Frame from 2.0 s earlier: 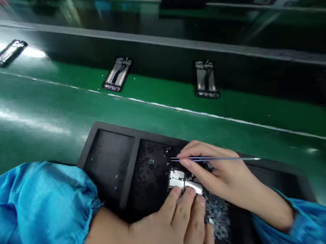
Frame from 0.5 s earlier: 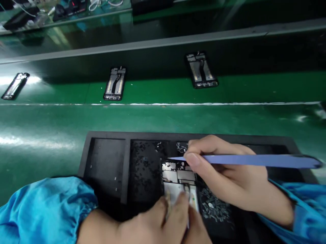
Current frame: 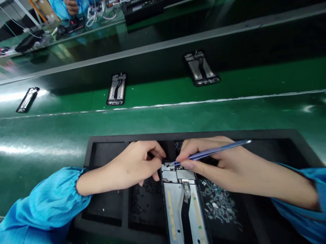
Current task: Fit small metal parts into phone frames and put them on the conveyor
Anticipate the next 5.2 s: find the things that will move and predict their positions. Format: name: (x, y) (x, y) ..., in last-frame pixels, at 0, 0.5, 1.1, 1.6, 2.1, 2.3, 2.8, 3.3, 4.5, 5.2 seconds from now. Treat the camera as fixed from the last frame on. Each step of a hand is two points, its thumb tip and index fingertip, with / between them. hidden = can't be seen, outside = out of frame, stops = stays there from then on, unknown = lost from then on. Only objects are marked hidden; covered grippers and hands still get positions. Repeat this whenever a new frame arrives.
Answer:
blue tweezers: (211, 151) (210, 145) (211, 149) (227, 113) (216, 112) (216, 113) (211, 114) (207, 140) (208, 145) (204, 142)
left hand: (161, 163)/(165, 161) (164, 163)/(168, 162) (166, 164)/(168, 162) (169, 164)/(168, 162) (170, 165)/(166, 162) (173, 165)/(167, 162) (171, 167)/(167, 162) (169, 167)/(167, 162) stops
right hand: (180, 164)/(179, 166) (178, 155)/(180, 161) (178, 157)/(182, 165) (196, 114)/(206, 141) (187, 116)/(189, 131) (188, 117)/(189, 129) (182, 119)/(185, 129) (183, 152)/(187, 158) (176, 158)/(180, 164) (173, 157)/(180, 161)

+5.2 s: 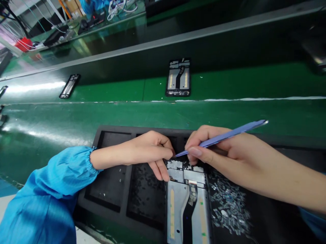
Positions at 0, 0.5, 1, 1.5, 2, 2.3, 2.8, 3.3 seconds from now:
blue tweezers: (221, 138) (222, 139) (236, 121) (251, 103) (273, 97) (252, 52) (259, 40) hidden
phone frame with black ribbon cable: (187, 205) (188, 206) (188, 207) (187, 206) (192, 235) (187, 218) (135, 96) (132, 63)
phone frame with black ribbon cable: (179, 77) (179, 77) (179, 77) (179, 77) (179, 77) (233, 48) (278, 12) hidden
left hand: (174, 161)/(175, 158) (172, 161)/(175, 158) (175, 163)/(175, 159) (174, 163)/(173, 159) (155, 174)/(152, 157) (196, 233)/(184, 201) (143, 115)/(127, 69) (157, 65)/(152, 54)

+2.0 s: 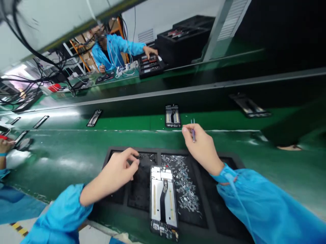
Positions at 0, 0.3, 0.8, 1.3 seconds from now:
blue tweezers: (194, 134) (185, 113) (183, 112) hidden
phone frame with black ribbon cable: (163, 200) (163, 196) (135, 131) (133, 111)
phone frame with black ribbon cable: (173, 116) (173, 114) (178, 111) hidden
left hand: (145, 170)/(144, 163) (173, 213)/(159, 183) (140, 140)/(131, 119) (147, 112)/(144, 107)
right hand: (184, 130)/(183, 131) (166, 126)/(177, 120) (175, 123)/(182, 119) unknown

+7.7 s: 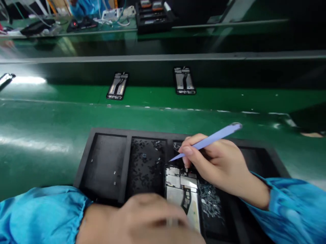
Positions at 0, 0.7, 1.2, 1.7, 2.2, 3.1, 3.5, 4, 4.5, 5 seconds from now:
blue tweezers: (206, 142) (217, 145) (217, 145) (211, 149) (204, 145) (216, 124) (242, 111) (260, 107) (267, 99) (262, 104)
phone frame with black ribbon cable: (182, 200) (187, 208) (187, 209) (189, 209) (188, 210) (188, 214) (191, 227) (161, 164) (120, 67) (153, 81)
phone frame with black ribbon cable: (118, 85) (118, 85) (118, 85) (118, 85) (118, 85) (118, 85) (118, 85) (118, 85) (118, 85) (155, 89)
left hand: (184, 239)/outside (167, 168)/(170, 162) (167, 173)/(172, 167) (174, 168)/(175, 165) (174, 164)/(171, 162) (169, 170)/(168, 163) (166, 183)/(152, 160) (159, 173)/(149, 152) (136, 68)/(127, 63) (169, 93)/(153, 72)
right hand: (182, 146)/(184, 158) (193, 150)/(206, 153) (188, 151)/(193, 173) (186, 155)/(197, 172) (184, 152)/(191, 169) (192, 123)/(204, 147) (223, 105)/(218, 121) (267, 92)/(222, 113) (262, 87)/(230, 99) (259, 90)/(229, 101)

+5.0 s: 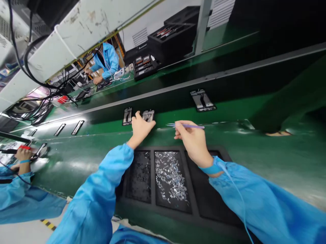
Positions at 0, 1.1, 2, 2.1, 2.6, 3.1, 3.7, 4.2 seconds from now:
blue tweezers: (185, 126) (169, 155) (176, 151) (180, 154) (180, 154) (180, 154) (152, 149) (149, 152)
phone frame with black ribbon cable: (148, 118) (153, 189) (152, 189) (153, 189) (154, 187) (153, 187) (157, 186) (159, 184)
left hand: (150, 122)/(139, 113) (155, 175)/(154, 165) (157, 167)/(155, 164) (157, 166)/(155, 165) (156, 162)/(155, 163) (155, 164)/(155, 164) (164, 199)/(166, 187) (164, 195)/(166, 188)
right hand: (175, 122)/(175, 125) (157, 154)/(161, 150) (164, 150)/(169, 154) (167, 156)/(170, 157) (167, 156)/(175, 160) (168, 154)/(172, 157) (142, 153)/(150, 160) (141, 153)/(147, 160)

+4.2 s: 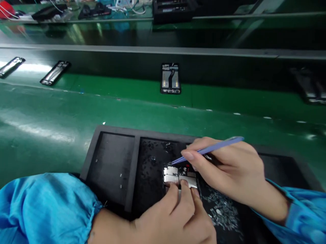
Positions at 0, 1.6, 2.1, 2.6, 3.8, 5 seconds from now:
blue tweezers: (207, 150) hidden (225, 164) (235, 172) (186, 151) (212, 158)
phone frame with black ribbon cable: (181, 195) (184, 197) (183, 195) (184, 196) (188, 198) (191, 212)
left hand: (207, 229)/(208, 214) (213, 237)/(207, 218) (212, 235)/(210, 215) (212, 235)/(212, 215) (207, 232)/(213, 226) (174, 173)/(176, 168)

